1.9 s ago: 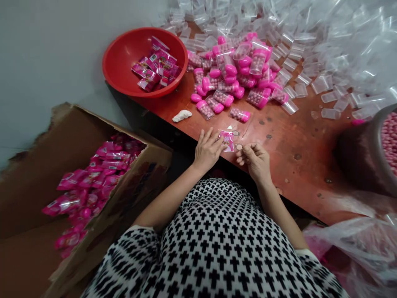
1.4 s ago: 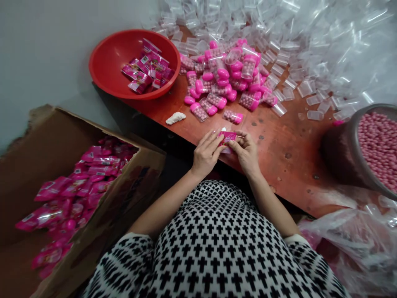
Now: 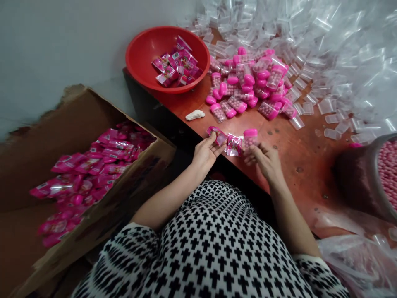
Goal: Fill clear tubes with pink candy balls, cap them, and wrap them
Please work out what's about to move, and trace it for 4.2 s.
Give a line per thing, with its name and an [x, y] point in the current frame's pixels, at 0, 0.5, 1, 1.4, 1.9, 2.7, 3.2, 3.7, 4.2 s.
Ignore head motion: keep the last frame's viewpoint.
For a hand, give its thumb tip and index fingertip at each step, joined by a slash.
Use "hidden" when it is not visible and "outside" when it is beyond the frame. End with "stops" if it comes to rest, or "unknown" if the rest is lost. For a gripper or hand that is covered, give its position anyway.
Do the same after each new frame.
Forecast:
pink printed wrapper sleeve: [217, 136] [224, 135] [229, 132] [231, 133] [232, 138] hidden hidden hidden hidden
pink-capped candy tube: [251, 141] [232, 149] [235, 148] [236, 148] [234, 147] hidden hidden hidden hidden
pink printed wrapper sleeve: [234, 146] [234, 146] [234, 146] [234, 146] [234, 146] [234, 146] [236, 146] [239, 142] [244, 136]
left hand: [216, 131]/[216, 135] [225, 132]/[222, 138] [237, 139]/[232, 144] [240, 142]/[236, 147] [239, 147]/[234, 152] [218, 141]/[214, 129] [233, 146]/[234, 143] [233, 142]/[237, 139] [239, 144]/[242, 137]
right hand: [249, 143]/[247, 149] [231, 155]/[230, 156] [233, 154]/[231, 156] [236, 153]/[235, 151] [237, 155]/[239, 151] [250, 146]/[249, 149] [251, 147]/[249, 150] [249, 136]/[248, 133] [243, 135]/[244, 133]

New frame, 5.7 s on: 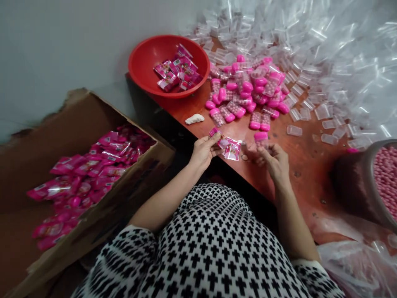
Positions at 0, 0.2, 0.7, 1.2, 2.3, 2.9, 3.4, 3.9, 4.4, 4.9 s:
pink printed wrapper sleeve: [217, 137] [219, 136] [225, 135] [232, 131] [224, 138] hidden hidden hidden hidden hidden
pink-capped candy tube: [261, 142] [240, 152] [234, 152] [237, 151] [229, 147] hidden hidden hidden hidden hidden
left hand: [220, 133]/[221, 137] [223, 131]/[221, 137] [227, 131]/[225, 139] [239, 139]/[235, 145] [232, 147]/[230, 151] [218, 146]/[214, 134] [233, 149]/[236, 149] [221, 134]/[221, 126] [198, 119]/[197, 116] [234, 150]/[236, 146]
right hand: [257, 146]/[261, 149] [239, 159]/[241, 159] [232, 158]/[235, 159] [234, 157]/[237, 158] [234, 154]/[236, 150] [251, 147]/[250, 151] [250, 151]/[249, 154] [249, 155]/[248, 157] [242, 154]/[242, 157] [249, 155]/[247, 158]

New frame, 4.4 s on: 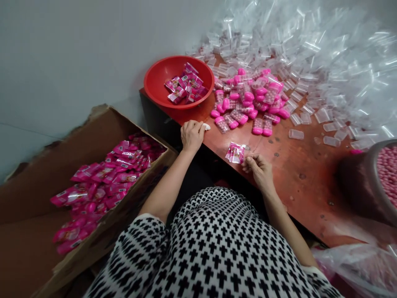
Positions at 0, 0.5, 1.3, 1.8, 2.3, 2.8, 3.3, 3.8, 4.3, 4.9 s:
pink printed wrapper sleeve: [236, 153] [237, 152] [241, 149] [233, 148] [232, 141] [240, 138] [243, 140] [239, 141] [152, 138] hidden
pink-capped candy tube: [267, 127] [267, 127] [267, 127] [268, 137] [243, 154] [247, 154] [247, 153] [243, 152] [153, 139] hidden
left hand: [204, 126]/[202, 124] [238, 154]/[240, 150] [244, 153]/[238, 155] [232, 141]/[231, 145] [230, 137]/[230, 142] [246, 143]/[239, 143] [251, 148]/[245, 154] [247, 152]/[240, 157] [172, 135]/[184, 132] [235, 153]/[236, 149]
right hand: [247, 157]/[247, 160] [253, 158]/[252, 161] [260, 138]/[254, 133] [270, 143]/[274, 139] [246, 160]/[247, 161] [244, 158]/[246, 159] [245, 159]/[244, 161] [246, 160]/[244, 157] [249, 155]/[247, 159] [250, 155]/[249, 157]

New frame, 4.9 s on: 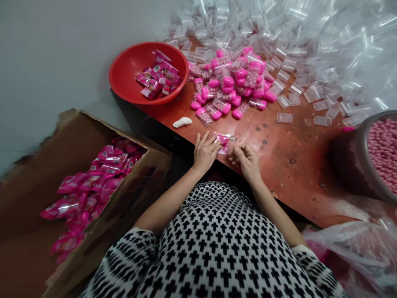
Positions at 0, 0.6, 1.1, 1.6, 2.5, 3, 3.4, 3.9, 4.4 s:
pink printed wrapper sleeve: [222, 143] [218, 143] [202, 138] [208, 132] [214, 127] [215, 126] [217, 131] stops
pink-capped candy tube: [240, 110] [240, 110] [242, 113] [219, 146] [219, 146] [221, 147] stops
left hand: [222, 146]/[223, 141] [221, 144]/[219, 149] [205, 133]/[204, 139] [207, 130]/[208, 134] [223, 137]/[222, 142] [220, 139]/[219, 146] [225, 141]/[221, 149] [226, 143]/[223, 151] [228, 140]/[224, 151]
right hand: [234, 147]/[235, 149] [232, 128]/[229, 126] [245, 116]/[247, 116] [224, 148]/[222, 154] [226, 147]/[223, 151] [227, 148]/[222, 153] stops

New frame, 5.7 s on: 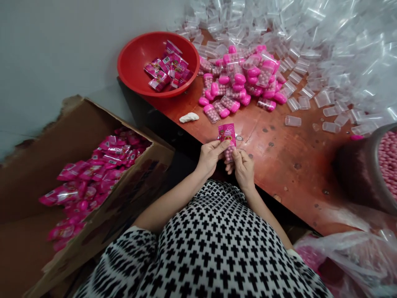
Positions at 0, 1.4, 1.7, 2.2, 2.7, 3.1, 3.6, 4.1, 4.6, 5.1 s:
pink printed wrapper sleeve: [227, 135] [225, 141] [220, 139] [122, 135] hidden hidden hidden hidden hidden hidden
pink-capped candy tube: [228, 151] [229, 154] [224, 149] [122, 140] hidden hidden hidden hidden hidden hidden
pink printed wrapper sleeve: hidden hidden hidden [224, 142] [227, 142] [233, 141] [229, 146] [222, 143] [216, 139] [215, 135]
pink-capped candy tube: [267, 104] [267, 104] [267, 104] [267, 104] [267, 104] [267, 104] [267, 104] [257, 128] [256, 126] [228, 151]
left hand: [231, 142]/[229, 149] [234, 149]/[229, 159] [226, 145]/[224, 153] [122, 142]/[153, 132] [228, 147]/[229, 140] [231, 146]/[235, 143] [228, 144]/[224, 149] [226, 139]/[218, 146] [218, 137]/[215, 141] [216, 132]/[216, 136]
right hand: [234, 150]/[229, 154] [236, 149]/[231, 155] [231, 155]/[230, 154] [229, 149]/[229, 153] [243, 151]/[241, 155] [237, 143]/[242, 138] [245, 123]/[243, 121] [270, 126]/[258, 119] [250, 130]/[257, 133] [228, 155]/[231, 154]

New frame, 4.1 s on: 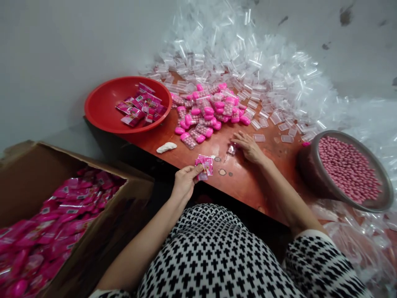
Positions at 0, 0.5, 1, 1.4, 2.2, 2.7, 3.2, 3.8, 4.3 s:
pink printed wrapper sleeve: [202, 169] [195, 165] [195, 162] [201, 157] [205, 157] [202, 158] [205, 159] [208, 160] [205, 163]
pink-capped candy tube: [233, 147] [231, 146] [208, 175] [210, 171] [211, 171] [209, 171] [211, 173] stops
left hand: [205, 165]/[199, 171] [197, 162]/[196, 166] [195, 158]/[196, 162] [207, 163]/[205, 161] [212, 164]/[210, 169] [212, 165]/[211, 171] [215, 168]/[213, 174] stops
right hand: [242, 144]/[232, 139] [227, 150]/[233, 152] [209, 179]/[213, 177] [211, 177]/[214, 175] [211, 178]/[214, 176] [210, 179]/[213, 177] [213, 178]/[214, 178] [213, 178]/[215, 177] [210, 183]/[213, 180]

